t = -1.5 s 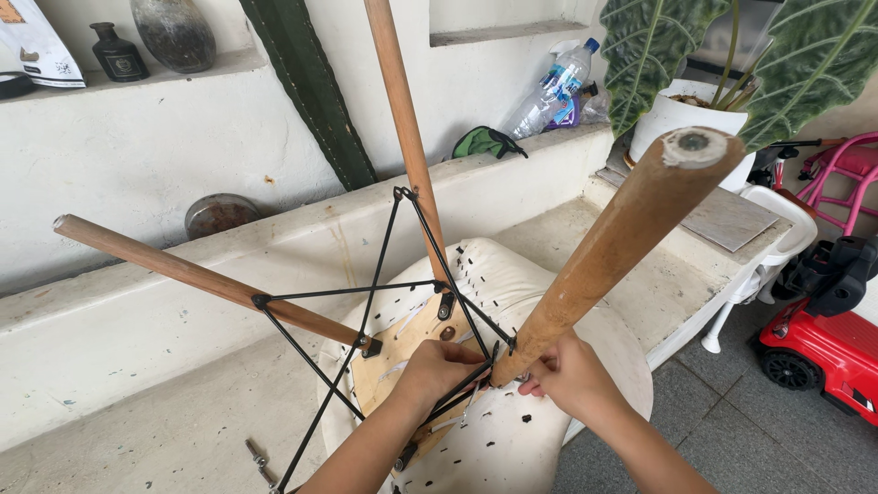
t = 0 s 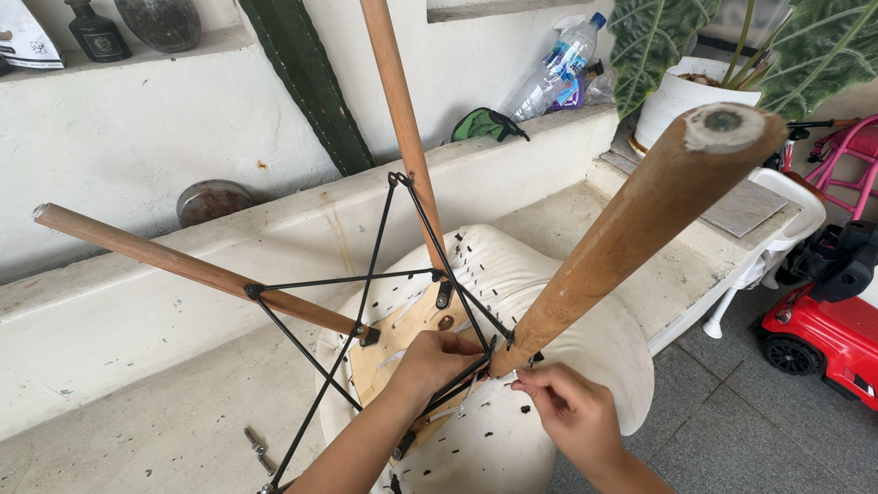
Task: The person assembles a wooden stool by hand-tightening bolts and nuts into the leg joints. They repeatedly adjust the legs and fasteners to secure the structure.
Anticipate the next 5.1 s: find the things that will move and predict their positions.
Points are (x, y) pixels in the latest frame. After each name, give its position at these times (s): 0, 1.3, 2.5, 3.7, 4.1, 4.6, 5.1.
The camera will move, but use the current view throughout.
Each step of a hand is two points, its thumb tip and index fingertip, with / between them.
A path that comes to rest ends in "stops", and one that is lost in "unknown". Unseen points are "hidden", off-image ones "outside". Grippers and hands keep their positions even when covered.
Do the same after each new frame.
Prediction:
right hand: (527, 382)/(524, 378) (523, 358)/(534, 337) (532, 371)/(528, 366) (537, 386)/(524, 381) (537, 381)/(525, 378) (525, 388)/(518, 382) (532, 350)/(521, 337)

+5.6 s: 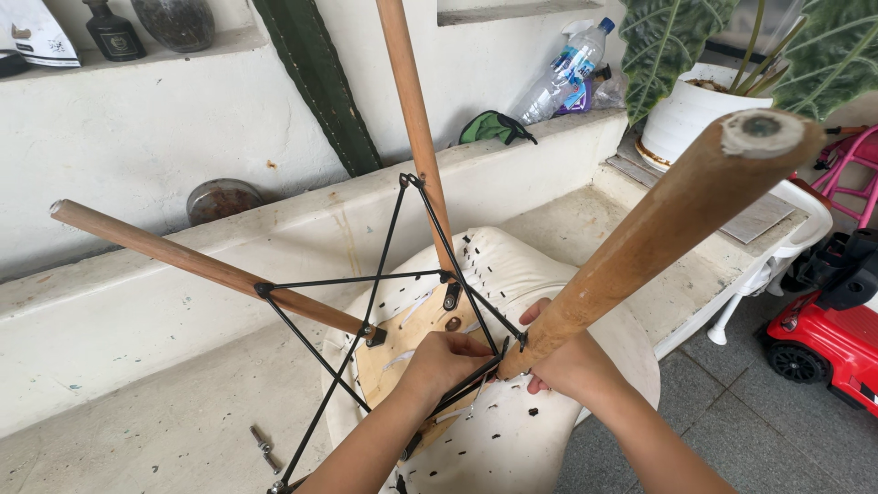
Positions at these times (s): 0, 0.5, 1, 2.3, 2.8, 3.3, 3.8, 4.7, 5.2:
right hand: (504, 356)/(524, 327) (529, 370)/(551, 352) (540, 375)/(541, 367) (538, 386)/(536, 384) (540, 364)/(537, 359) (512, 343)/(521, 319) (543, 365)/(552, 358) (540, 382)/(541, 389) (540, 384)/(540, 392)

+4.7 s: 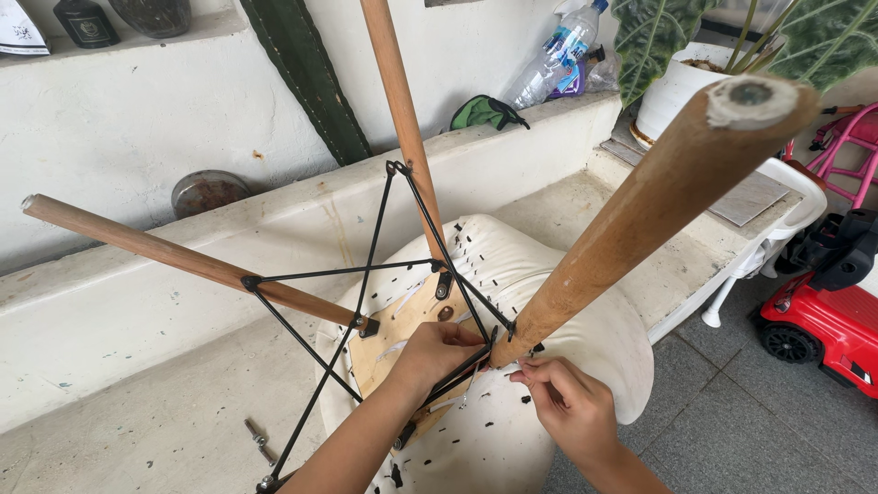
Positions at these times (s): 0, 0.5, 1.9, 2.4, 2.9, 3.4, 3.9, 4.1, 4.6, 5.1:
right hand: (531, 372)/(532, 379) (531, 374)/(531, 382) (540, 336)/(524, 323) (520, 335)/(514, 329) (526, 374)/(527, 372) (527, 372)/(524, 372) (525, 375)/(523, 376) (526, 378)/(524, 376) (531, 348)/(536, 337) (529, 352)/(529, 329)

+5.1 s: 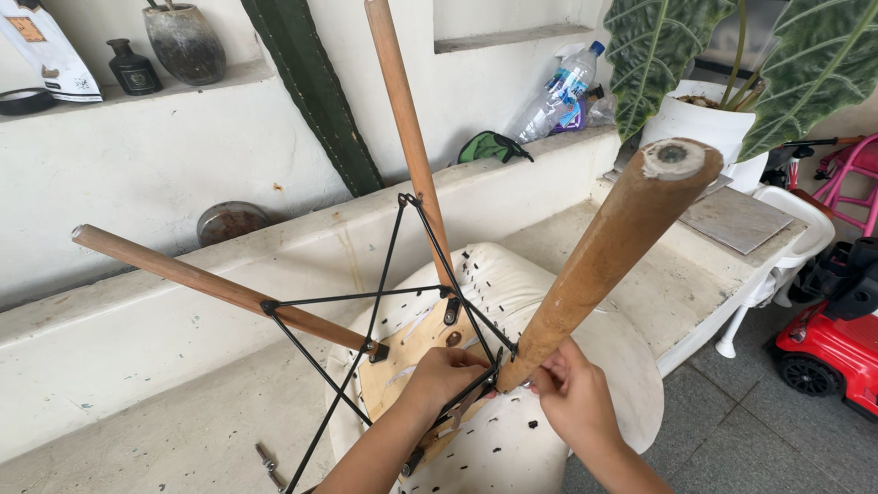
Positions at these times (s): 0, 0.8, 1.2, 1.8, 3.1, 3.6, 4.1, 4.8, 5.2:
small silver wrench: (470, 394) (453, 375) hidden hidden hidden (522, 421) (637, 369) (630, 350) (608, 347)
hex key: (539, 376) (549, 369) hidden hidden hidden hidden (654, 406) (650, 374) hidden
steel bolt: (276, 478) (276, 478) (276, 478) (276, 478) hidden hidden (559, 372) (555, 364) (543, 357)
left hand: (489, 371)/(488, 372) (456, 344)/(458, 337) (407, 403)/(416, 394) outside outside (479, 479)/(478, 469) (557, 422)/(535, 389) (516, 360)/(515, 348) (515, 372)/(508, 347)
right hand: (536, 371)/(536, 348) (561, 359)/(554, 358) (443, 438)/(460, 386) outside unknown

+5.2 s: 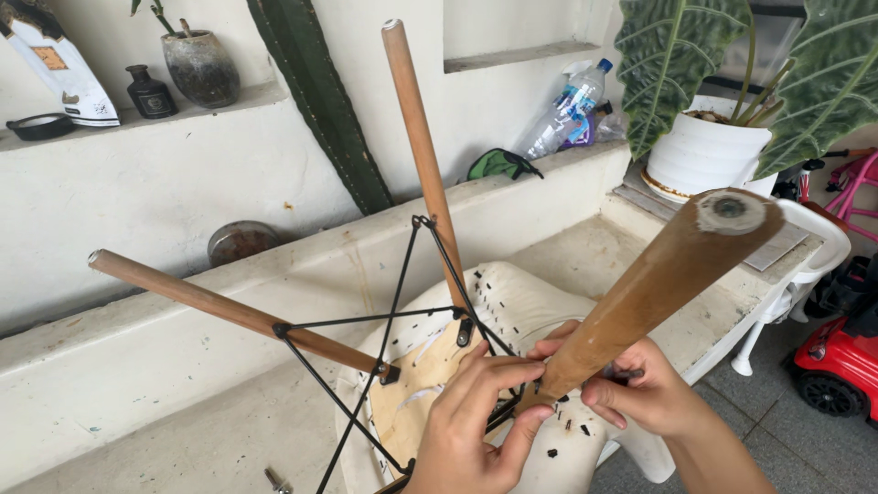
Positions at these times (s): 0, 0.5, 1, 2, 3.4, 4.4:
small silver wrench: (626, 373) (633, 364) (637, 368) (643, 374) (589, 338) outside
steel bolt: (559, 381) (539, 374) (538, 374) hidden (536, 382) (539, 374)
left hand: (534, 401)/(527, 376) (541, 387)/(528, 359) (537, 385)/(531, 366) (533, 386)/(541, 376) (529, 393)/(523, 394) outside
right hand: (586, 392)/(562, 355) (584, 392)/(560, 358) (587, 394)/(557, 365) (584, 388)/(581, 365) (568, 385)/(566, 378) outside/(479, 493)

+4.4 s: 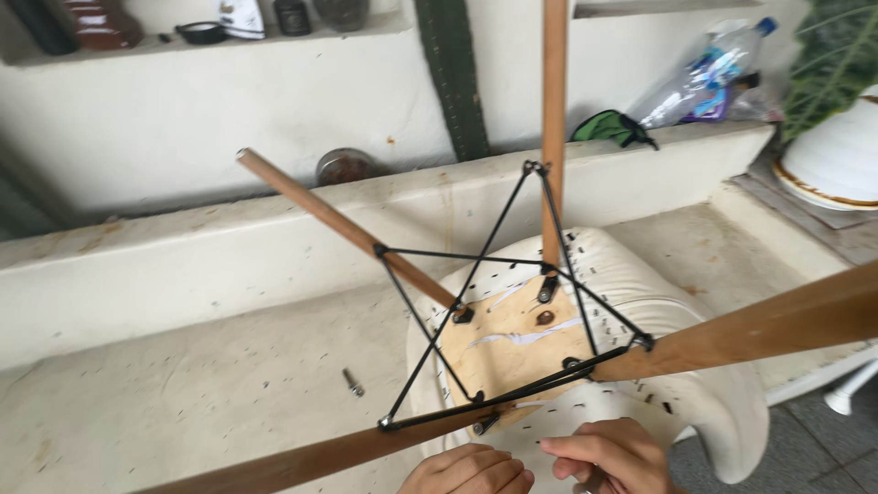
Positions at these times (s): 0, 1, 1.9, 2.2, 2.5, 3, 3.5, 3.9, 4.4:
small silver wrench: (583, 487) (511, 463) hidden hidden hidden (783, 403) (791, 408) (809, 407) hidden
hex key: hidden (479, 426) (526, 428) (572, 446) (669, 460) hidden hidden hidden hidden
steel bolt: (642, 340) (642, 340) (642, 340) (642, 340) (642, 340) (658, 350) stops
small metal nut: hidden hidden hidden outside (564, 486) (630, 338) (644, 353) stops
left hand: (512, 480)/(522, 476) (356, 399)/(358, 395) (367, 429)/(365, 428) outside (561, 489)/(563, 475) (619, 339)/(623, 333) (630, 350)/(635, 343) (635, 352)/(644, 344) (641, 359)/(648, 351)
right hand: (580, 459)/(558, 436) (519, 443)/(483, 435) (498, 423)/(487, 428) (540, 434)/(521, 443) (628, 429)/(594, 429) (692, 375)/(705, 343) (695, 384)/(702, 358) (702, 382)/(709, 362) (707, 380)/(696, 355)

